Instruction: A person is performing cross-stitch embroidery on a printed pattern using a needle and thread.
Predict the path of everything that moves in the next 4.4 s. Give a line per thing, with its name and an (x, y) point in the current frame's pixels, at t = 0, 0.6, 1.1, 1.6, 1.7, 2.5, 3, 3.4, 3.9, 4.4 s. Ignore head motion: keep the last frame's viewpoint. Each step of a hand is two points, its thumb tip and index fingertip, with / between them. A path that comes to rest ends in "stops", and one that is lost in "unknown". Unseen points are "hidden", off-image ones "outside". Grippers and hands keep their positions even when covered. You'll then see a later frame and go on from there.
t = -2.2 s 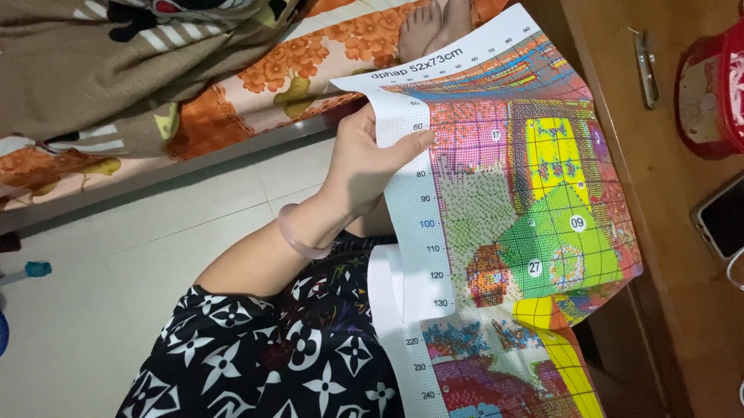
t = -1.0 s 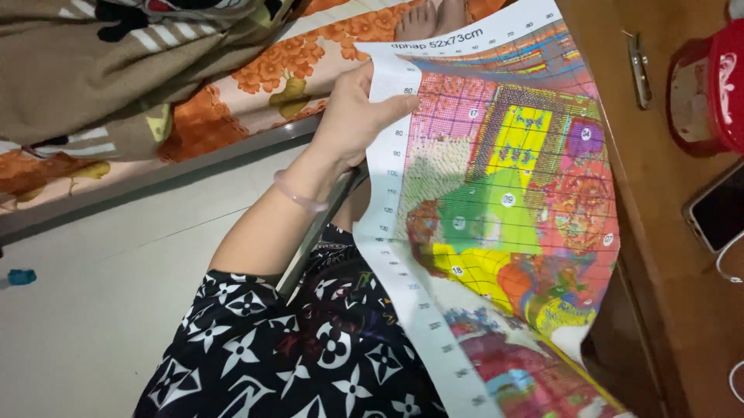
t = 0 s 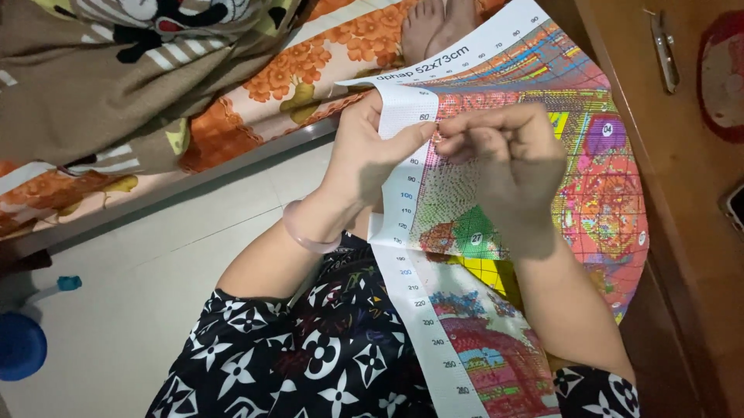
needle with pink thread: (439, 130) (488, 135) (453, 138) (447, 130) (448, 130) (450, 133) (449, 138) (452, 135) (466, 137) (482, 139)
left hand: (432, 125)/(422, 107) (431, 124)/(422, 105) (433, 128)/(419, 111) (435, 128)/(423, 109) (436, 128)/(423, 110) (436, 131)/(426, 112) (440, 137)/(433, 113) (441, 136)/(438, 116) (445, 126)/(433, 115) (437, 129)/(428, 107)
right hand: (480, 120)/(470, 124) (515, 133)/(509, 132) (465, 133)/(464, 131) (474, 137)/(457, 127) (475, 137)/(457, 127) (474, 131)/(459, 128) (473, 134)/(461, 130) (470, 134)/(463, 128) (443, 132)/(440, 141) (508, 136)/(509, 137)

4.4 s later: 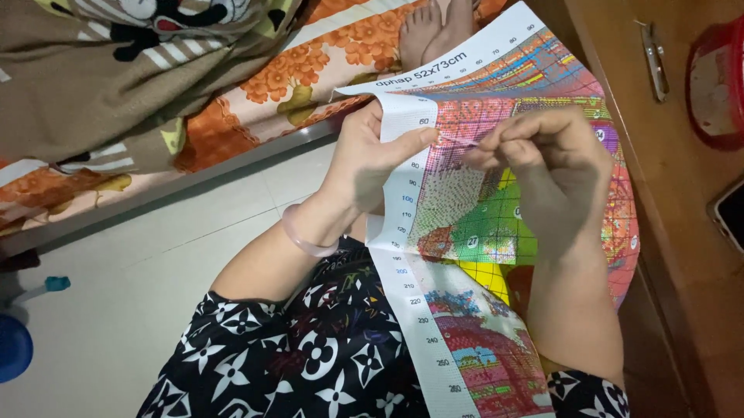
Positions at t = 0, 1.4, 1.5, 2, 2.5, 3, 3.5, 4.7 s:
needle with pink thread: (479, 144) (444, 136) (443, 136) (444, 137) (447, 141) (448, 144) stops
left hand: (434, 134)/(426, 112) (430, 129)/(418, 109) (430, 129)/(419, 109) (432, 132)/(425, 114) (434, 141)/(424, 122) (440, 146)/(437, 117) (454, 141)/(440, 124) (452, 142)/(442, 126)
right hand: (504, 142)/(505, 142) (460, 134)/(450, 131) (461, 136)/(452, 132) (465, 141)/(454, 133) (468, 138)/(456, 135) (468, 140)/(459, 136) (472, 137)/(459, 141) (461, 140)/(455, 140)

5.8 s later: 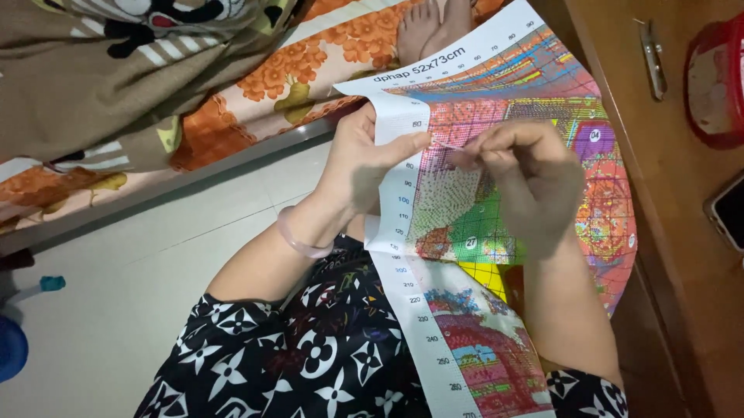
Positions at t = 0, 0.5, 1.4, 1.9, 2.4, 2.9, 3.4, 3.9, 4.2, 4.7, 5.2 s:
needle with pink thread: (467, 149) (478, 149) (445, 144) (446, 143) (447, 143) (452, 152) (458, 164) (463, 163) (447, 144) (441, 144) (440, 143)
left hand: (430, 132)/(414, 117) (437, 131)/(420, 114) (437, 131)/(421, 114) (437, 132)/(421, 118) (449, 136)/(436, 125) (433, 131)/(420, 121) stops
right hand: (484, 150)/(478, 155) (485, 155)/(491, 152) (467, 142)/(453, 141) (469, 135)/(453, 135) (462, 137)/(455, 135) (424, 139)/(422, 149) (485, 162)/(472, 168) (478, 158)/(471, 163) (465, 149)/(453, 146) stops

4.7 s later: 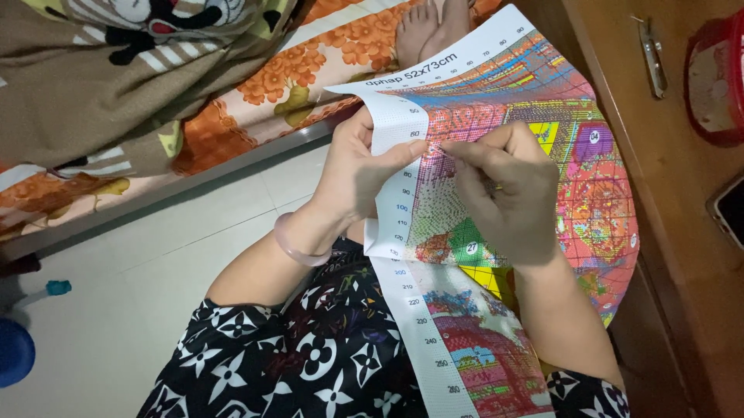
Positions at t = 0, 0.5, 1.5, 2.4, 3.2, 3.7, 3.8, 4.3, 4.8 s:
needle with pink thread: (438, 146) (437, 146) (433, 162) (434, 162) (438, 144) (454, 106) (454, 113) (476, 130) (456, 140)
right hand: (465, 154)/(445, 144) (462, 153)/(447, 146) (440, 166)/(439, 160) (443, 170)/(442, 160) (449, 143)/(446, 136) (459, 93)/(458, 102) (462, 104)/(463, 105) (498, 113)/(503, 109) (473, 142)/(467, 137)

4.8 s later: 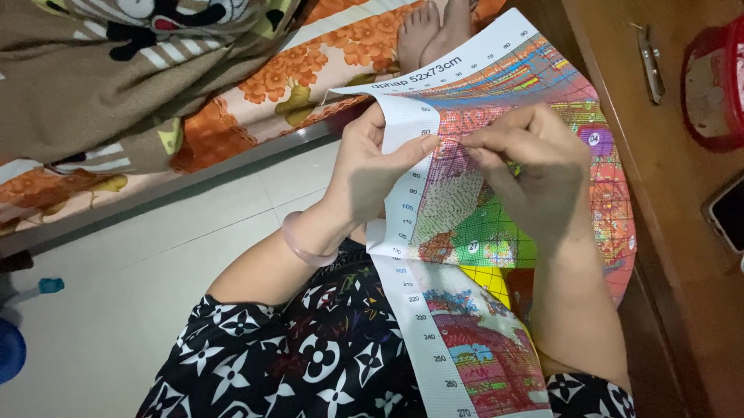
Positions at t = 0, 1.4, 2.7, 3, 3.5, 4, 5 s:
needle with pink thread: (459, 143) (450, 142) (449, 143) (450, 148) (450, 156) (451, 164) (443, 142)
right hand: (476, 145)/(470, 140) (474, 145)/(465, 136) (462, 135)/(458, 136) (446, 143)/(442, 138) (448, 142)/(446, 148) (470, 167)/(458, 176) (472, 147)/(453, 142)

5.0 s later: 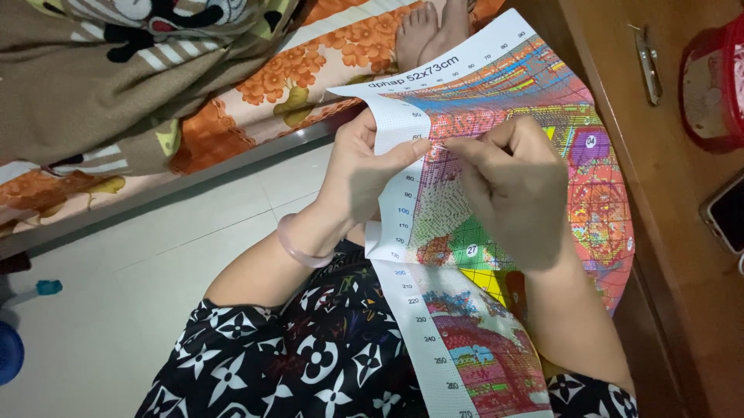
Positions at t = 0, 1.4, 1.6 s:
printed cross-stitch fabric: (495, 224) (486, 203) (492, 217)
left hand: (429, 137)/(416, 120) (406, 158)/(449, 109) (385, 202)/(421, 185)
right hand: (470, 148)/(450, 143) outside outside

